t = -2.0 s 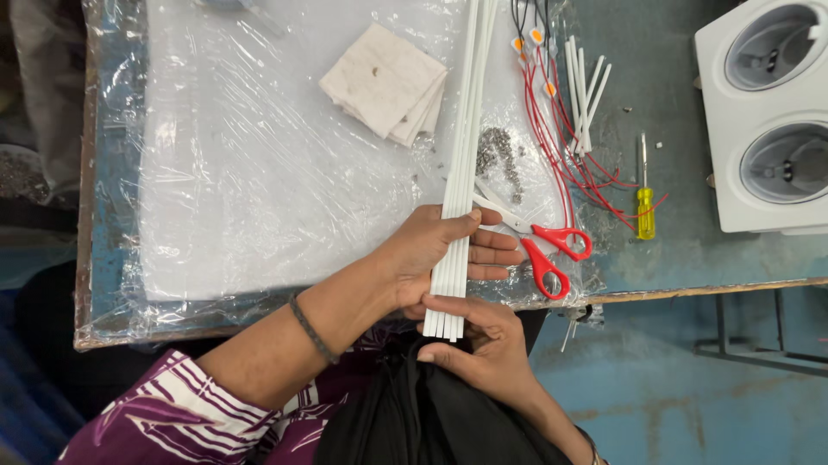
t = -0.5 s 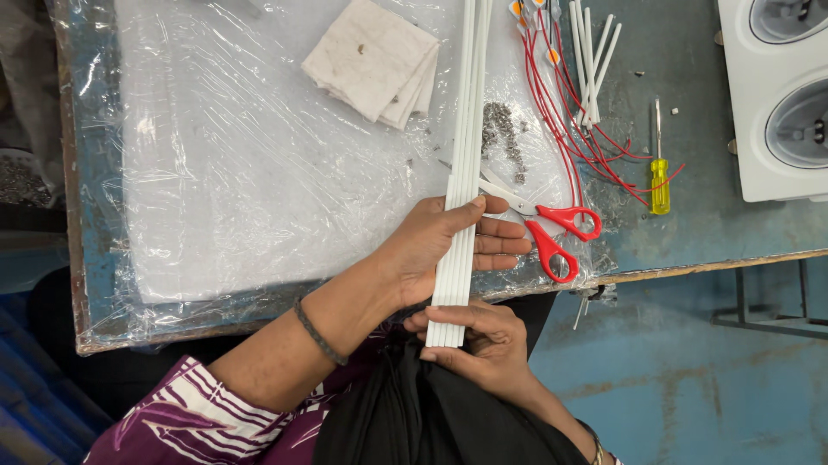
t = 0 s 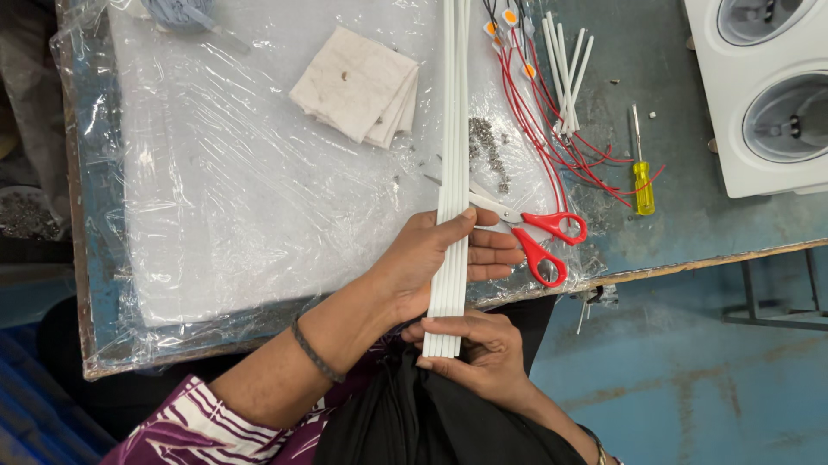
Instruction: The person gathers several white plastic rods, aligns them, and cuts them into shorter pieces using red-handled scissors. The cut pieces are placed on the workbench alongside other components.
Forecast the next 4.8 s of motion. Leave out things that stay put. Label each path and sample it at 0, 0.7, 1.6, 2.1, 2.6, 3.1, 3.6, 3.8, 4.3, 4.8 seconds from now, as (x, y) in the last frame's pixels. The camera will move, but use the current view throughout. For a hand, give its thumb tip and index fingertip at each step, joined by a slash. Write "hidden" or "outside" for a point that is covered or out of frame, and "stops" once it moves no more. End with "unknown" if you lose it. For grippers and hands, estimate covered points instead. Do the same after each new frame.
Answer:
red-handled scissors: (517, 223) (517, 223) (517, 223) (517, 223) (517, 223) (517, 223) (520, 223) (521, 225) (594, 228) (422, 335)
bundle of long white rods: (454, 155) (471, 148) (440, 112) (448, 112) (451, 155) (446, 155) (434, 150) (424, 140) (383, 107) (353, 145)
left hand: (470, 209)/(494, 222) (484, 180)/(513, 196) (430, 212)/(458, 222) (446, 206)/(465, 222) (455, 200)/(474, 219) (451, 202)/(465, 223) (434, 194)/(449, 218) (418, 194)/(432, 217) (349, 226)/(365, 254) (288, 311)/(297, 346)
right hand: (425, 360)/(423, 322) (445, 333)/(444, 291) (408, 355)/(404, 322) (408, 357)/(406, 320) (417, 365)/(415, 320) (515, 332)/(506, 286) (555, 259)/(570, 226) (545, 266)/(564, 220) (603, 255)/(617, 223) (454, 362)/(456, 360)

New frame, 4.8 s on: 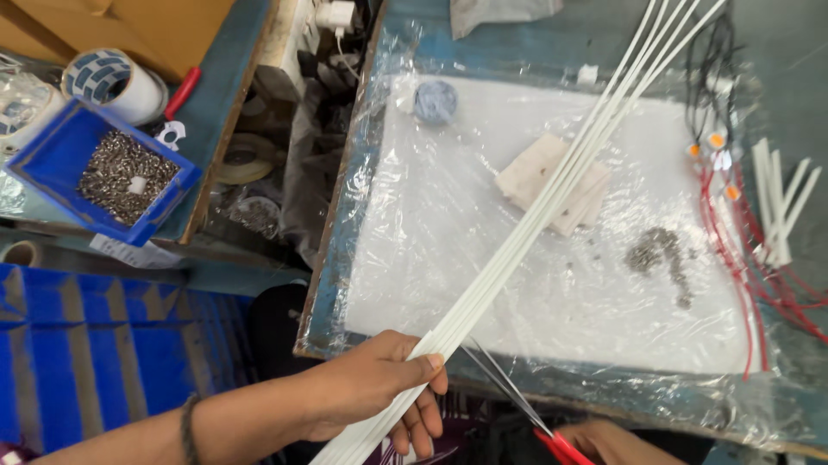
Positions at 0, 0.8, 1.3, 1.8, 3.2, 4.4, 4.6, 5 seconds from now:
red-handled scissors: (538, 426) (473, 424) (463, 424) (456, 422) (442, 430) stops
bundle of long white rods: (530, 226) (506, 263) (521, 261) (525, 260) (538, 258) (560, 241) (560, 236) (567, 236)
left hand: (436, 354)/(434, 388) (396, 376)/(388, 414) (390, 375)/(380, 411) (382, 377)/(373, 413) (372, 385)/(363, 420) (389, 398)/(372, 428) (385, 395)/(374, 425) (382, 391)/(367, 424)

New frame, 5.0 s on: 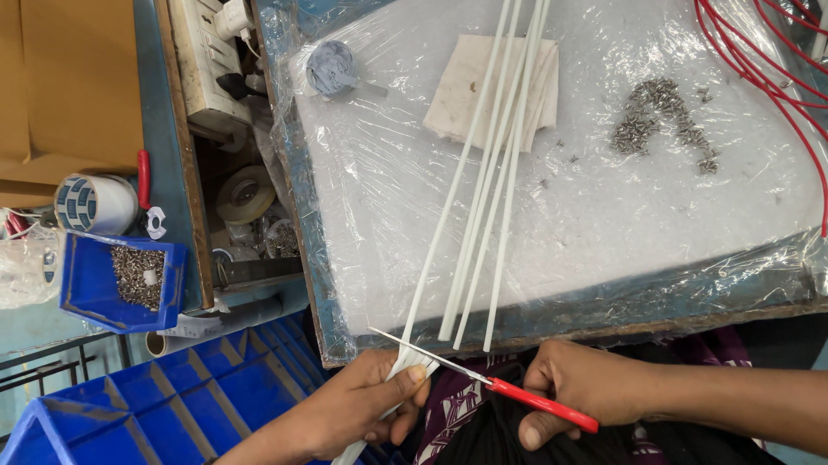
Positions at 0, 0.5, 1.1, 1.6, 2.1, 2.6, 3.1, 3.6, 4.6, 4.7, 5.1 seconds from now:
red-handled scissors: (489, 382) (499, 367) outside outside outside outside outside outside outside outside outside
bundle of long white rods: (488, 174) outside stops
bundle of short white rod pieces: hidden (382, 403) (709, 80) outside outside outside outside outside outside outside outside
left hand: (420, 370)/(418, 403) (414, 360)/(416, 396) outside/(789, 1) outside outside outside outside outside outside outside outside
right hand: (527, 447)/(564, 429) (534, 437)/(568, 414) outside/(803, 320) outside outside outside outside outside outside outside outside

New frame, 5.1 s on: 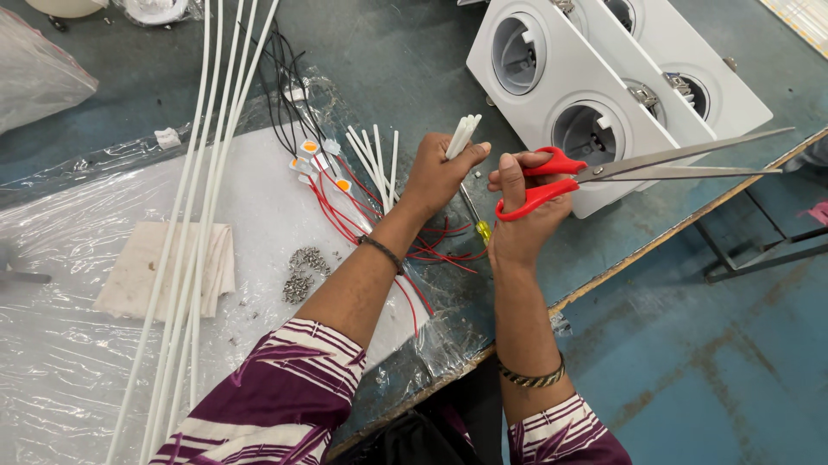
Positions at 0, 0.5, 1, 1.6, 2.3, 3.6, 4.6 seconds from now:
red-handled scissors: (589, 174) (583, 173) (485, 168) (573, 190) (535, 248) (616, 188) (603, 235)
bundle of short white rod pieces: (453, 152) (404, 122) (352, 100) (411, 133) (458, 197) (491, 191) (424, 173)
single short white rod: hidden hidden hidden hidden hidden (527, 168) (469, 260)
left hand: (499, 134)/(467, 167) (438, 71)/(406, 120) (371, 46)/(335, 107) (455, 125)/(439, 151) (491, 189)/(508, 194) (528, 189)/(509, 218) (422, 200)/(420, 183)
right hand: (506, 157)/(523, 159) (492, 162)/(513, 157) (409, 202)/(424, 161) (481, 178)/(503, 162) (488, 195)/(517, 185) (555, 150)/(580, 153) (497, 222)/(535, 201)

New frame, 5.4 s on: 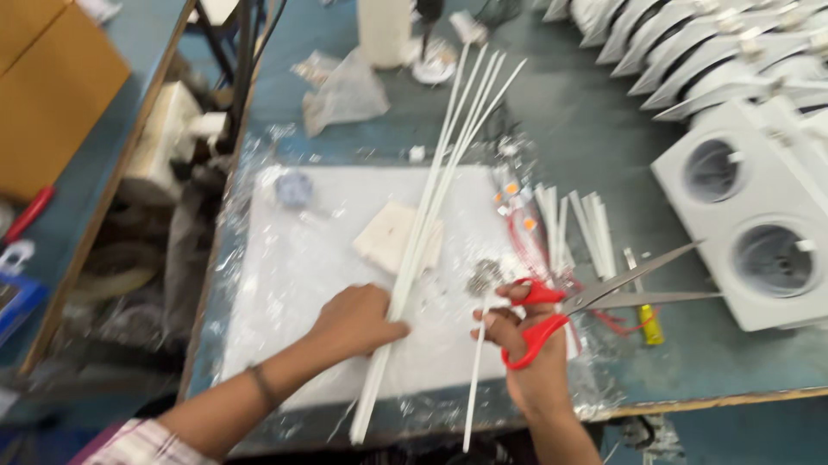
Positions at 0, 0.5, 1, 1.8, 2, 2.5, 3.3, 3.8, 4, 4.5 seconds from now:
red-handled scissors: (572, 305) (576, 304) (574, 311) (516, 302) (507, 303) (529, 358) (485, 340) stops
bundle of long white rods: (418, 242) (428, 242) (443, 242) (449, 286) (435, 278) (389, 257) (422, 239) (463, 252) (454, 252) (451, 250)
single short white rod: (476, 368) (470, 368) (472, 367) (461, 382) (451, 353) (408, 307) hidden hidden hidden hidden
left hand: (402, 331)/(379, 331) (407, 317)/(413, 324) (416, 328)/(424, 326) (465, 341)/(477, 339) (455, 319)/(468, 311) (407, 278)/(423, 272) (437, 286)/(449, 310) (490, 295)/(499, 311) (482, 297)/(493, 315) (465, 320)/(488, 339)
right hand: (490, 319)/(512, 290) (482, 323)/(501, 296) (482, 327)/(499, 298) (466, 316)/(488, 290) (474, 308)/(498, 282) (595, 381)/(595, 352) (460, 278)/(472, 234) outside/(458, 401) (458, 460)/(451, 401) (487, 423)/(485, 389)

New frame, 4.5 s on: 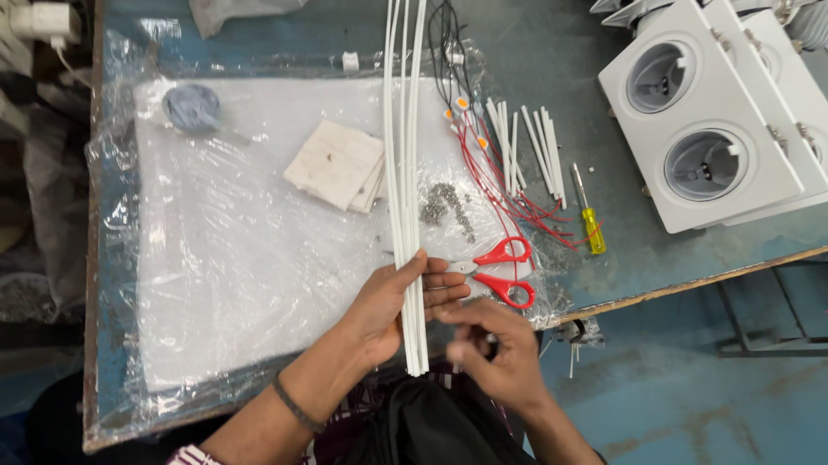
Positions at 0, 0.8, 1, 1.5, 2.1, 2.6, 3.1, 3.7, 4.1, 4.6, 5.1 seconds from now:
bundle of long white rods: (404, 174) (403, 161) (406, 186) (403, 168) (403, 189) (411, 183) (409, 193) (408, 195) (412, 195) (427, 207) (428, 205)
single short white rod: hidden (427, 308) (431, 314) (435, 305) (440, 293) (436, 284) (432, 289) (430, 289) (434, 291) (457, 299) (460, 298)
left hand: (419, 250)/(443, 267) (412, 250)/(446, 252) (416, 257)/(449, 258) (418, 257)/(446, 268) (427, 257)/(448, 262) (433, 248)/(454, 249) (431, 258)/(450, 254) (431, 258)/(450, 255) (435, 258)/(452, 257) (442, 244)/(467, 254) (451, 252)/(473, 253)
right hand: (448, 346)/(444, 316) (419, 285)/(427, 235) (429, 307)/(434, 262) (421, 225)/(412, 200) (417, 237)/(413, 216) (438, 399)/(420, 338) (420, 383)/(412, 333) (436, 381)/(420, 339) (416, 382)/(402, 342) (436, 397)/(427, 358) (445, 395)/(432, 350)

